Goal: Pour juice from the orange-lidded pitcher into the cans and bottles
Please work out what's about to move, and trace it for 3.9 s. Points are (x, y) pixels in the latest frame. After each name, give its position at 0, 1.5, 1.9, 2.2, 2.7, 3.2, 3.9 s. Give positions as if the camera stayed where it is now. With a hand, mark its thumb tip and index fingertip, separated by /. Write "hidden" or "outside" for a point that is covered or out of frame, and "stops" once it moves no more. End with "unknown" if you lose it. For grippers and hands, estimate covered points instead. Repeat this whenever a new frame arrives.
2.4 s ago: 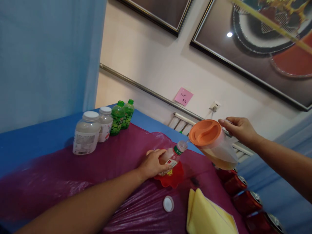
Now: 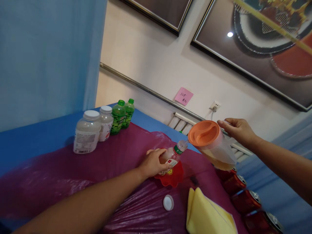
clear pitcher with orange lid: (212, 145) (207, 156) (213, 154) stops
clear bottle with green neck band: (173, 159) (168, 154) (168, 152) (168, 152) (168, 153) (167, 155) (165, 154)
white bottle cap: (168, 203) (168, 203) (168, 203) (167, 197) (201, 144) (193, 136) (183, 135)
left hand: (172, 167)/(167, 152) (170, 160)/(167, 148) (170, 158)/(167, 148) (169, 158)/(166, 148) (170, 160)/(167, 148) (168, 162)/(165, 148) (169, 159)/(166, 148)
right hand: (217, 121)/(231, 131) (227, 154)/(224, 159) (177, 201)/(178, 190) (158, 208)/(166, 193) (197, 142)/(199, 139) (192, 134)/(190, 132) (182, 136)/(178, 130)

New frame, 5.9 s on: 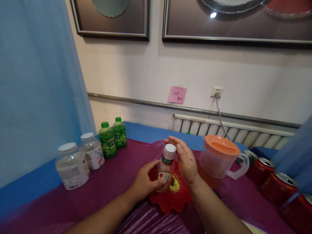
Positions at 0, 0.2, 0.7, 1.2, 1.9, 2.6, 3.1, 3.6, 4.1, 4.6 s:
clear bottle with green neck band: (166, 171) (165, 171) (165, 171) (166, 171) (165, 172) (165, 170) (163, 164) (208, 182) (261, 157) (238, 147)
white bottle cap: (170, 150) (170, 149) (169, 149) (170, 150) (169, 149) (170, 149) (164, 144) (228, 146) (278, 139) (245, 134)
left hand: (166, 181)/(163, 161) (166, 181)/(163, 162) (166, 181)/(163, 162) (166, 181)/(163, 161) (166, 180)/(163, 162) (165, 180)/(162, 161) (163, 172)/(159, 157) (159, 164)/(160, 155) (160, 162)/(160, 157) (161, 164)/(160, 159)
right hand: (178, 145)/(170, 139) (169, 150)/(172, 143) (175, 149)/(175, 138) (180, 146)/(175, 137) (173, 148)/(172, 143) (166, 151)/(173, 141) (155, 168)/(158, 153) (204, 172)/(208, 163) (253, 151)/(264, 150) (231, 142)/(241, 143)

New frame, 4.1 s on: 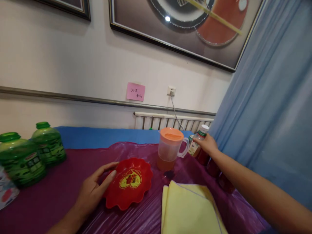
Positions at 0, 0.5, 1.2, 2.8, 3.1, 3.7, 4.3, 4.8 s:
clear bottle with green neck band: (197, 142) (187, 139) (187, 136) (187, 139) stops
white bottle cap: (205, 128) (190, 128) stops
flat clear bottle with white label and lid: outside outside outside outside (118, 158) (123, 168) stops
left hand: (115, 171)/(117, 165) (116, 173)/(117, 168) (118, 175)/(119, 170) (118, 174)/(124, 173) (112, 180)/(114, 169) (108, 181)/(115, 161) stops
right hand: (194, 139)/(199, 137) (183, 136)/(188, 135) (185, 136)/(191, 137) (19, 199)/(43, 174) (136, 161)/(144, 154) (139, 166)/(141, 159) (141, 167)/(140, 161) (141, 168)/(139, 158)

